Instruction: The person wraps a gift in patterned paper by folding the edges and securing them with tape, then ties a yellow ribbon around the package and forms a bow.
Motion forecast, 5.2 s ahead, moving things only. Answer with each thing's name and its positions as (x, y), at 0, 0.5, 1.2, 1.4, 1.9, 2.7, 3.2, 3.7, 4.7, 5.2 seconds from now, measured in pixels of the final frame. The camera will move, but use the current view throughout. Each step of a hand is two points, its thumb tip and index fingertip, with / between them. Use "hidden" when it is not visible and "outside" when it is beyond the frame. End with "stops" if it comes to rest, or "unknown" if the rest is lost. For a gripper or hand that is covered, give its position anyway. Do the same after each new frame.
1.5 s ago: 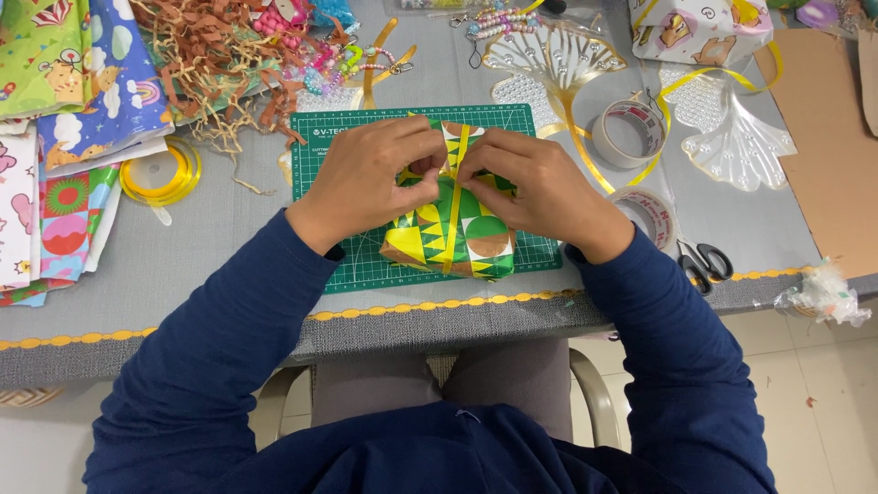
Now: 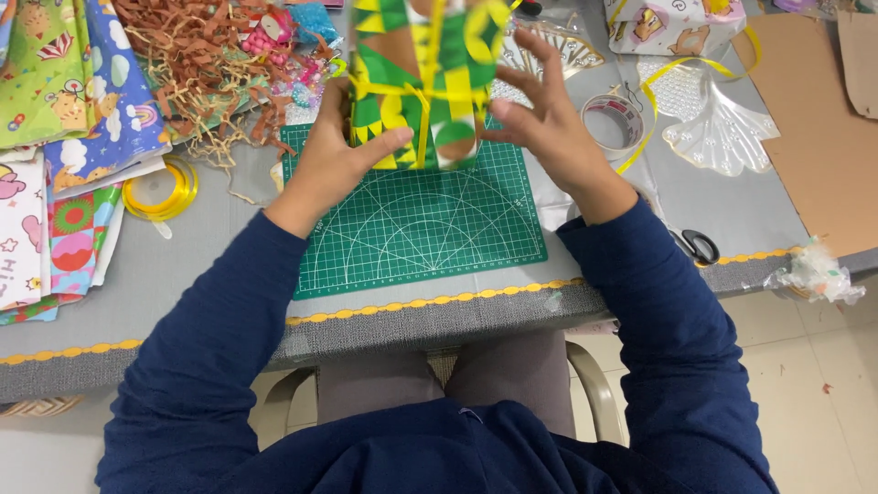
green and yellow wrapped gift with ribbon: (423, 80) (419, 76) (722, 8) outside outside outside outside outside outside outside
loose yellow ribbon strip: (675, 63) (675, 63) (675, 63) (675, 63) (675, 63) (675, 63) (675, 63) (675, 63) (649, 77) (630, 23)
left hand: (407, 136)/(376, 88) (399, 122)/(380, 82) (373, 106)/(407, 91) (383, 109)/(411, 96) (401, 128)/(414, 108) (402, 138)/(408, 111) (407, 145)/(416, 120) (411, 149)/(419, 120) (408, 157)/(417, 125) (408, 160)/(417, 127)
right hand: (492, 105)/(513, 36) (479, 140)/(482, 72) (693, 2)/(696, 7) outside/(716, 16) outside/(800, 3) outside outside (614, 0)/outside (654, 62)/(651, 70) (643, 58)/(660, 58)

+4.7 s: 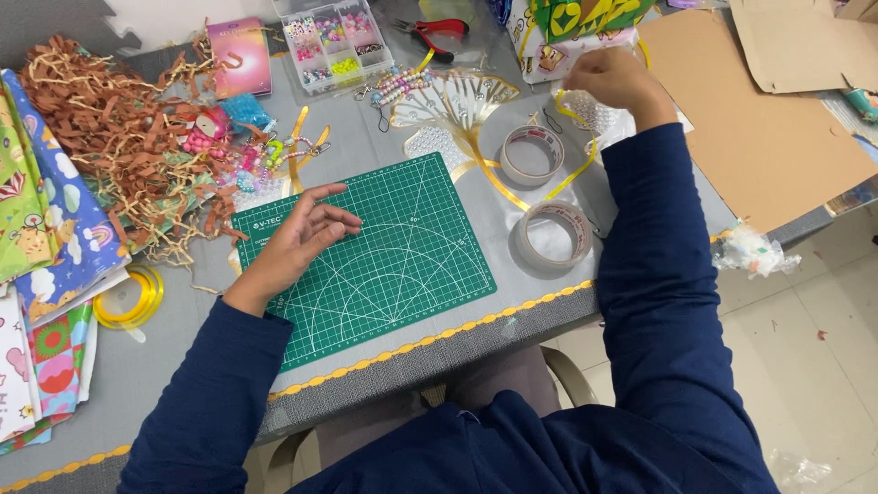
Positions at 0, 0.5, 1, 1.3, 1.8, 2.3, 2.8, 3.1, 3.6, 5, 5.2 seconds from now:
white cartoon-print wrapped gift: (565, 54) (564, 53) (568, 48) (555, 47) outside stops
loose yellow ribbon strip: (562, 99) (523, 29) stops
white pearl bead loop keychain: (399, 89) (399, 89) (399, 89) (399, 89) (399, 89) (399, 89) (399, 89) (399, 89) (399, 89) (308, 84) (305, 90)
left hand: (340, 227)/(347, 190) (340, 230)/(347, 193) (348, 231)/(352, 192) (346, 232)/(351, 193) (320, 206)/(326, 199) (175, 117)/(186, 119) (260, 137)/(262, 123) (464, 273)/(454, 257) (447, 267)/(446, 270) (290, 101)/(288, 86) (286, 97)/(290, 99)
right hand: (570, 78)/(570, 85) (562, 74)/(578, 69) (537, 69)/(601, 43) (535, 71)/(599, 42) (552, 91)/(592, 70) (140, 387)/(166, 372) (276, 108)/(273, 80) outside (424, 22)/(394, 4) (281, 52)/(271, 52) (281, 48)/(276, 54)

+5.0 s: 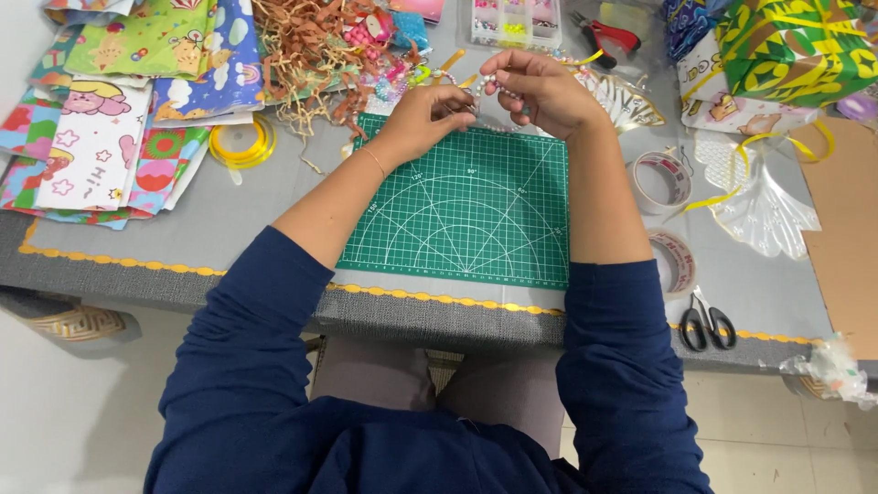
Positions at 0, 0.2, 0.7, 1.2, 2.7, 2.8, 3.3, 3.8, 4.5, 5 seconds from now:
white pearl bead loop keychain: (499, 110) (493, 113) (497, 118) (465, 111) (496, 161) stops
pastel multicolor bead loop keychain: hidden hidden hidden hidden (437, 90) (438, 89) (447, 82) (462, 173) stops
neon yellow, pink and blue bead keychain: hidden hidden hidden hidden hidden hidden hidden (419, 93) (428, 70) (427, 67)
left hand: (475, 118)/(478, 102) (472, 112)/(474, 114) (466, 88)/(464, 101) (451, 51)/(495, 77) (436, 89)/(435, 89) (440, 82)/(441, 82) (428, 57)/(433, 63) (412, 112)/(407, 106) (419, 28)/(441, 36) (412, 22)/(439, 22)
right hand: (497, 76)/(486, 72) (497, 72)/(488, 74) (476, 101)/(475, 109) (479, 58)/(484, 68) (494, 91)/(500, 78) (475, 101)/(482, 72) (463, 83)/(470, 82) (474, 135)/(469, 140) (442, 102)/(438, 79) (441, 96)/(435, 79)

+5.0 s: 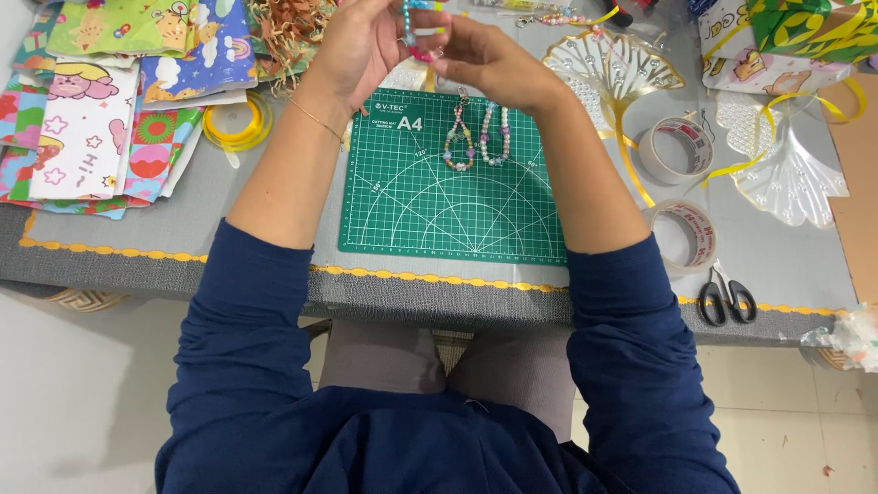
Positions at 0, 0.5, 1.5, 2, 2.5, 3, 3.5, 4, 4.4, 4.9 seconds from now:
neon yellow, pink and blue bead keychain: (417, 33) (522, 109) (524, 151) stops
pink and light blue bead keychain: hidden (383, 54) (388, 27) (423, 47) (448, 77) (423, 154) (413, 143) stops
pale pink bead strand keychain: (556, 19) (556, 19) (556, 19) (556, 19) (556, 19) (556, 19) (556, 19) (574, 22) (540, 38) (469, 71)
left hand: outside (389, 62)/(390, 32) (364, 10)/(365, 15) (423, 19)/(425, 6) (455, 56)/(463, 66) (393, 75)/(413, 78) (423, 123)/(419, 106) (432, 88)/(432, 88) (425, 70)/(430, 74) (443, 36)/(456, 35)
right hand: (434, 65)/(427, 46) (515, 57)/(516, 69) (520, 86)/(524, 84) (442, 45)/(445, 47) (460, 29)/(456, 34) (426, 108)/(426, 108) (487, 32)/(476, 28) (551, 38)/(545, 26) (543, 65)/(536, 65) (440, 39)/(443, 49)

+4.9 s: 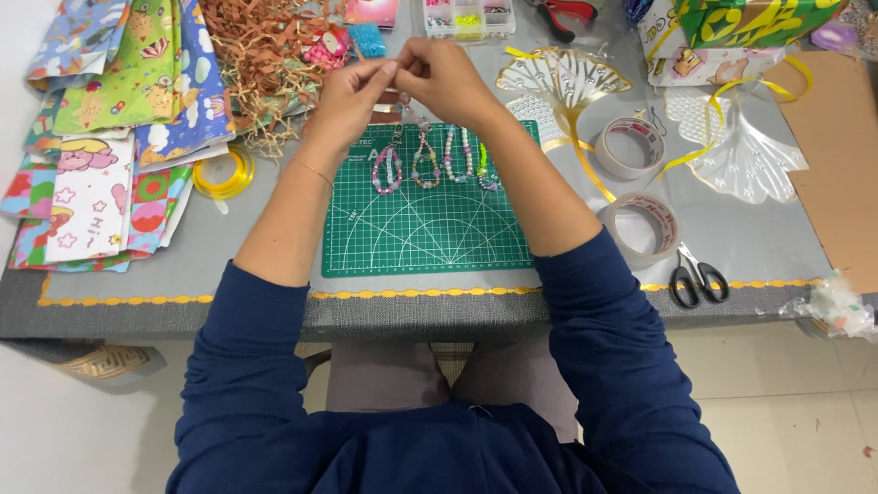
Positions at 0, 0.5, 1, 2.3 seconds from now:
pale pink bead strand keychain: (403, 99) (341, 195) (349, 192) (324, 203)
left hand: (397, 70)/(410, 67) (359, 134)/(364, 122) (364, 153)/(368, 125) (332, 199)/(339, 195)
right hand: (395, 72)/(399, 80) (450, 44)/(437, 48) (473, 68)/(465, 72) (488, 86)/(478, 89)

